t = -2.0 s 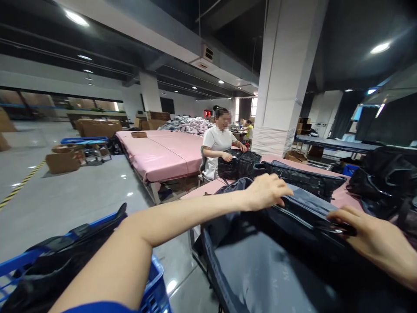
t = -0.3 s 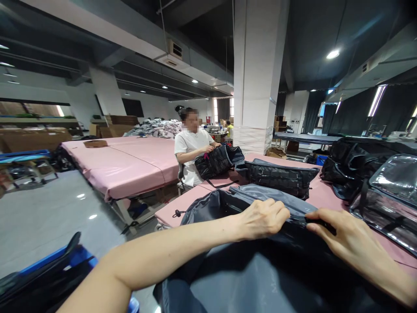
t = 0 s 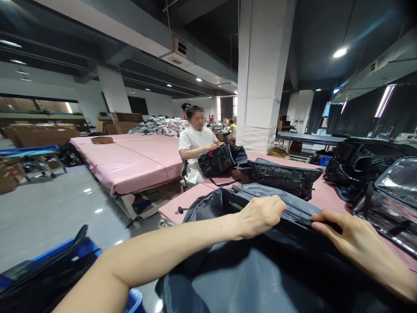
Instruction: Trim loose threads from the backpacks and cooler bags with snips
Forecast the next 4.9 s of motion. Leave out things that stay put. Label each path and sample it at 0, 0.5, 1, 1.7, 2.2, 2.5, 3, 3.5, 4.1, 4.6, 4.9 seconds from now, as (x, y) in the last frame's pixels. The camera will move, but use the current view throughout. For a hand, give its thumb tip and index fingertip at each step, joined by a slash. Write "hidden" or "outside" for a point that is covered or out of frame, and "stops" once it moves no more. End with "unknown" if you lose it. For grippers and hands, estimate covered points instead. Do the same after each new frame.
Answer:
black camouflage backpack with gray lining: (267, 259) (263, 258) (265, 257) (263, 257) (264, 260) (264, 259) (262, 258) (262, 258) (262, 263) (265, 266) (263, 267)
small black thread snips: (309, 223) (295, 217) (300, 215) (289, 206) (291, 210) (292, 210) (288, 209) (285, 207) (316, 217) (319, 221) (309, 212)
left hand: (278, 210)/(279, 214) (276, 213)/(280, 216) (266, 202)/(265, 203) (266, 198)/(264, 202) (266, 198)/(265, 203) (266, 199)/(265, 203) (267, 199)/(265, 204) (267, 199)/(264, 204) (269, 202)/(269, 206) (280, 208)/(279, 211) (276, 190)/(273, 202)
right hand: (313, 222)/(311, 223) (300, 217)/(297, 216) (304, 216)/(300, 212) (296, 210)/(294, 207) (305, 210)/(298, 210) (301, 212)/(299, 208) (300, 209)/(294, 209) (294, 210)/(291, 208) (308, 223)/(305, 212) (306, 224)/(308, 228) (309, 218)/(308, 208)

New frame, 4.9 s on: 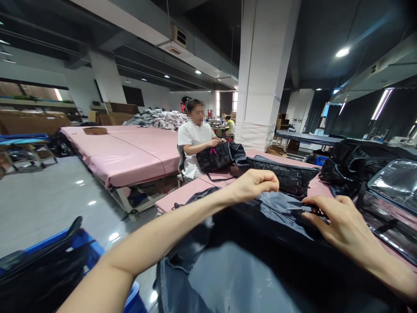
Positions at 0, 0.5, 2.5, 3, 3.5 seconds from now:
black camouflage backpack with gray lining: (261, 259) (254, 255) (259, 264) (259, 275) (258, 279)
small black thread snips: (306, 209) (279, 203) hidden hidden hidden
left hand: (276, 187)/(272, 198) (251, 196)/(251, 199) (282, 208)/(283, 208) (292, 222)/(289, 219) (294, 214)/(291, 215)
right hand: (307, 215)/(305, 205) (288, 204)/(286, 202) unknown

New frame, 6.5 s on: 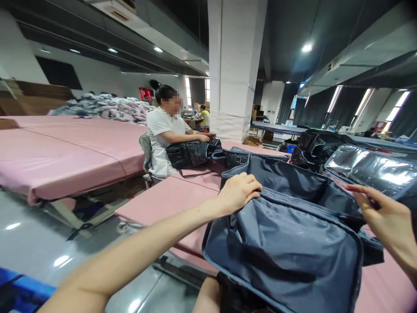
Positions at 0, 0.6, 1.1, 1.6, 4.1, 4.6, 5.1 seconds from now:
black camouflage backpack with gray lining: (290, 230) (280, 233) (282, 232) (283, 235) (289, 213) (293, 225) (287, 217)
small black thread snips: (371, 203) (308, 201) (297, 200) (300, 209) hidden (298, 165) (286, 247)
right hand: (350, 195)/(343, 186) (303, 203)/(304, 192) (303, 204)/(299, 201) (309, 210)/(305, 206) (232, 164)/(231, 164) (294, 154)/(280, 150) (284, 232)/(269, 229)

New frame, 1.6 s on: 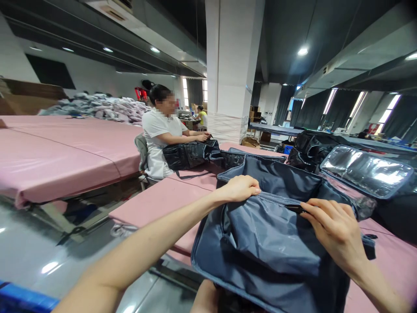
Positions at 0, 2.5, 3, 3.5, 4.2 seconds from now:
black camouflage backpack with gray lining: (280, 235) (285, 213) (290, 224) (284, 217) (276, 231)
small black thread snips: (296, 209) hidden (294, 166) (283, 246) (373, 262)
right hand: (305, 210)/(301, 206) (230, 165)/(230, 164) (290, 155)/(277, 151) (281, 232)/(266, 229) (348, 243)/(318, 221)

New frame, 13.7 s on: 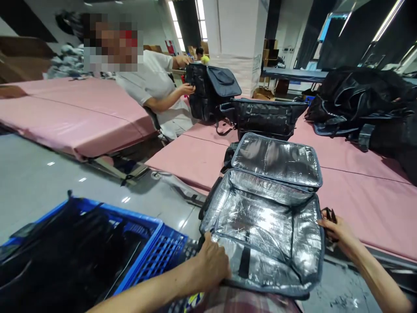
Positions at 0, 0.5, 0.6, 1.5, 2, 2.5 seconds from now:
small black thread snips: (330, 219) (318, 202) (302, 195) (273, 242) (257, 263) (261, 248)
foil-lined cooler bag: (267, 213) (266, 222) (266, 223) (275, 205) stops
left hand: (227, 268)/(217, 267) (264, 191)/(266, 188) (265, 189)/(266, 190) (244, 255)/(238, 263) (243, 270)/(239, 275) (255, 274)/(246, 269)
right hand: (315, 221)/(323, 222) (311, 203)/(317, 188) (301, 198)/(302, 189) (271, 245)/(269, 237) (260, 264)/(257, 265) (262, 255)/(261, 255)

